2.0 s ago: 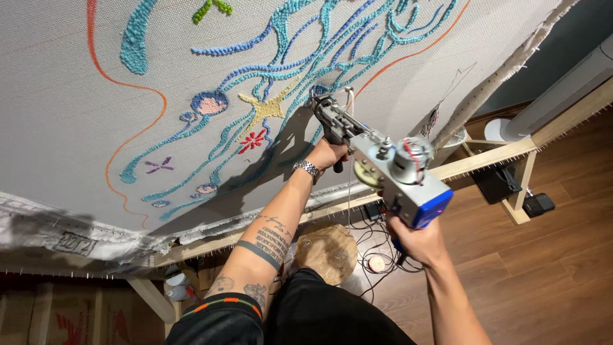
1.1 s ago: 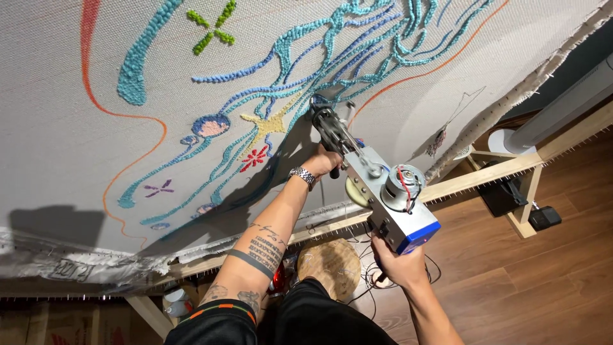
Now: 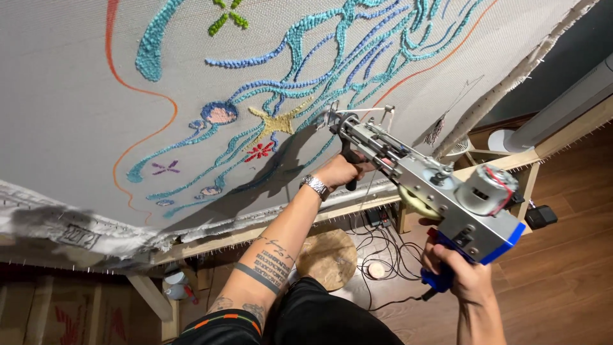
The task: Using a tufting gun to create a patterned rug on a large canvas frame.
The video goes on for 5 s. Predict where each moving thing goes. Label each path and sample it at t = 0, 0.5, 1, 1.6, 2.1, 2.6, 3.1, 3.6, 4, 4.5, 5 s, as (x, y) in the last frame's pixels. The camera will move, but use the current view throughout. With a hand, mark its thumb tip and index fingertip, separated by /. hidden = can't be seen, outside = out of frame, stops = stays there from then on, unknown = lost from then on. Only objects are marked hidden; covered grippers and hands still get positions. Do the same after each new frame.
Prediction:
silver and blue tufting gun: (428, 189) (465, 199) (466, 199) (452, 195) (443, 199) (438, 197) (436, 199) (443, 194) (447, 195) (419, 191) (410, 184)
left hand: (370, 171)/(353, 171) (352, 143)/(353, 129) (325, 118)/(329, 122) (341, 166)/(342, 169) (322, 120)/(327, 125) (350, 180)/(356, 162) (375, 180)/(370, 184) (383, 185)/(380, 187) (380, 188)/(380, 190) (378, 180)/(376, 175) (371, 175)/(369, 169)
right hand: (435, 248)/(422, 228) (467, 260)/(449, 232) (468, 259)/(459, 238) (457, 256)/(445, 235) (453, 261)/(439, 234) (451, 262)/(436, 234) (445, 248)/(435, 239) (457, 252)/(442, 239) (459, 255)/(445, 238) (421, 246)/(419, 246) (415, 238)/(418, 251)

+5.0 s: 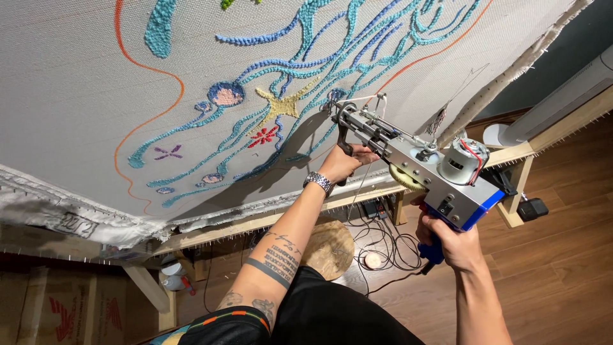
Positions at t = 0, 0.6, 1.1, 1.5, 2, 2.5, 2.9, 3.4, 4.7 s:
silver and blue tufting gun: (416, 166) (391, 154) (387, 153) (393, 155) (430, 167) (432, 170) (421, 169) (415, 169) (392, 166)
left hand: (375, 158)/(373, 153) (356, 136)/(355, 136) (356, 132)/(353, 132) (363, 135)/(356, 135) (381, 151)/(379, 152) (386, 158)/(385, 165) (378, 164)/(379, 169) (379, 159)/(377, 163) (349, 141)/(345, 138)
right hand: (421, 217)/(423, 229) (395, 205)/(404, 198) (390, 210)/(400, 189) (395, 207)/(404, 196) (434, 222)/(429, 216) (444, 229)/(430, 207) (436, 227)/(430, 216) (433, 225)/(422, 205) (378, 213)/(383, 218)

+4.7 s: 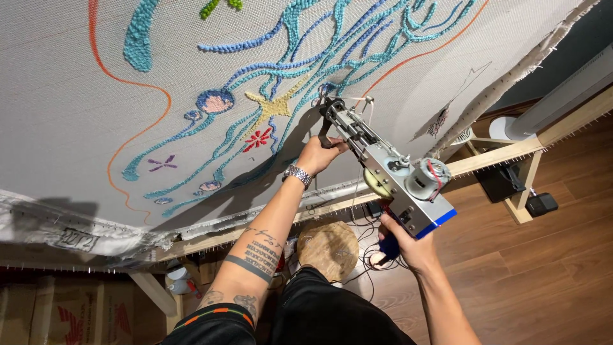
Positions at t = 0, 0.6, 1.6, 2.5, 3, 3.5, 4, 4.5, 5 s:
silver and blue tufting gun: (389, 172) (378, 176) (451, 196) (442, 189) (443, 191) (436, 191) (433, 192) (426, 185) (405, 179)
left hand: (346, 146)/(342, 142) (336, 147)/(337, 157) (328, 103)/(329, 108) (332, 105)/(335, 111) (333, 141)/(335, 144) (333, 107)/(335, 112) (340, 163)/(345, 147) (377, 171)/(376, 172) (366, 163)/(362, 155)
right hand: (374, 222)/(380, 227) (374, 230)/(384, 220) (450, 257)/(456, 243) (444, 253)/(450, 240) (447, 255)/(450, 237) (443, 255)/(438, 237) (443, 254)/(440, 238) (436, 247)/(424, 221) (418, 240)/(417, 243)

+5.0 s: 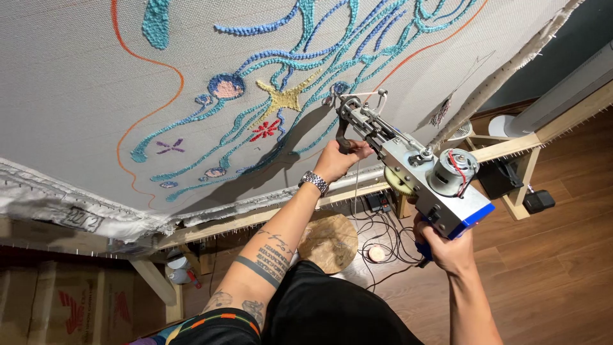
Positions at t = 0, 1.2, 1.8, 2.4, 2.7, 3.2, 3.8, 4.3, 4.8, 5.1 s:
silver and blue tufting gun: (411, 167) (383, 155) (377, 147) (389, 154) (374, 150) (371, 153) (442, 168) (465, 173) (451, 186) (467, 186)
left hand: (372, 152)/(368, 143) (321, 123)/(309, 130) (315, 114)/(305, 121) (350, 127)/(349, 126) (327, 117)/(317, 132) (329, 115)/(313, 129) (395, 153)/(399, 160) (401, 148)/(406, 150) (361, 153)/(366, 135) (332, 94)/(336, 100)
right hand: (423, 226)/(422, 229) (376, 208)/(387, 199) (372, 206)/(383, 198) (389, 216)/(400, 205) (367, 202)/(377, 197) (361, 210)/(371, 204) (447, 234)/(448, 221) (462, 237)/(458, 227) (464, 248)/(457, 226) (476, 251)/(471, 228)

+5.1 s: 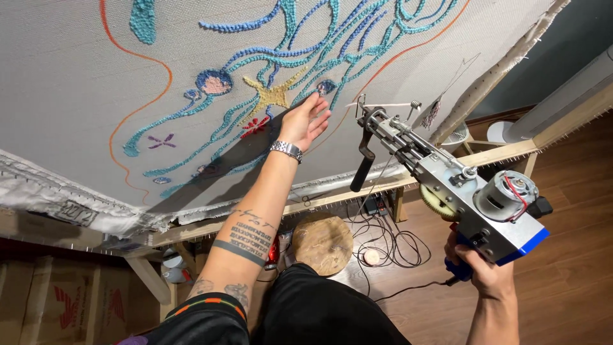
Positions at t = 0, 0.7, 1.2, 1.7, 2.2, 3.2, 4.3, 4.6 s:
silver and blue tufting gun: (450, 185) (446, 181) (432, 179) (450, 171) (452, 169) (401, 164) (359, 153) (358, 150)
left hand: (318, 93)/(324, 100) (334, 133)/(332, 135) (371, 166)/(373, 157) (370, 163)/(366, 172) (367, 169)/(372, 169) (350, 149)/(345, 159) (302, 116)/(292, 116) (301, 114)/(293, 121)
right hand: (458, 249)/(454, 226) (456, 245)/(450, 225) (447, 237)/(433, 210) (456, 220)/(446, 222) (464, 227)/(442, 213) (415, 215)/(418, 220) (350, 210)/(362, 201) (349, 207)/(361, 199)

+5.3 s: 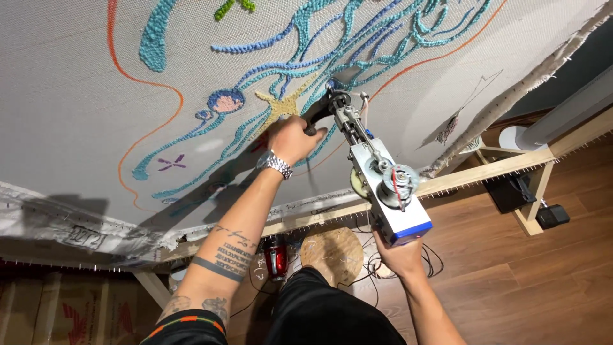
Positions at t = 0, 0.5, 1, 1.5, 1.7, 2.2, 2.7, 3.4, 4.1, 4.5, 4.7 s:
silver and blue tufting gun: (376, 167) (414, 184) (436, 192) (465, 191) (454, 190) (449, 192) (456, 192) (456, 191) (456, 189) (433, 187) (432, 185)
left hand: (325, 137)/(311, 140) (377, 167)/(375, 169) (390, 169)/(395, 169) (398, 177)/(396, 178) (392, 181)/(394, 181) (385, 180)/(388, 184) (385, 179)/(394, 179) (383, 180)/(393, 178) (385, 178)/(385, 188) (372, 174)/(374, 176) (372, 171)/(375, 174)
right hand: (365, 231)/(378, 219) (423, 251)/(430, 245) (448, 258)/(448, 238) (469, 258)/(452, 227) (463, 257)/(446, 229) (459, 254)/(454, 229) (460, 254)/(454, 242) (462, 252)/(444, 228) (461, 251)/(442, 228) (431, 249)/(426, 238) (429, 247)/(425, 236)

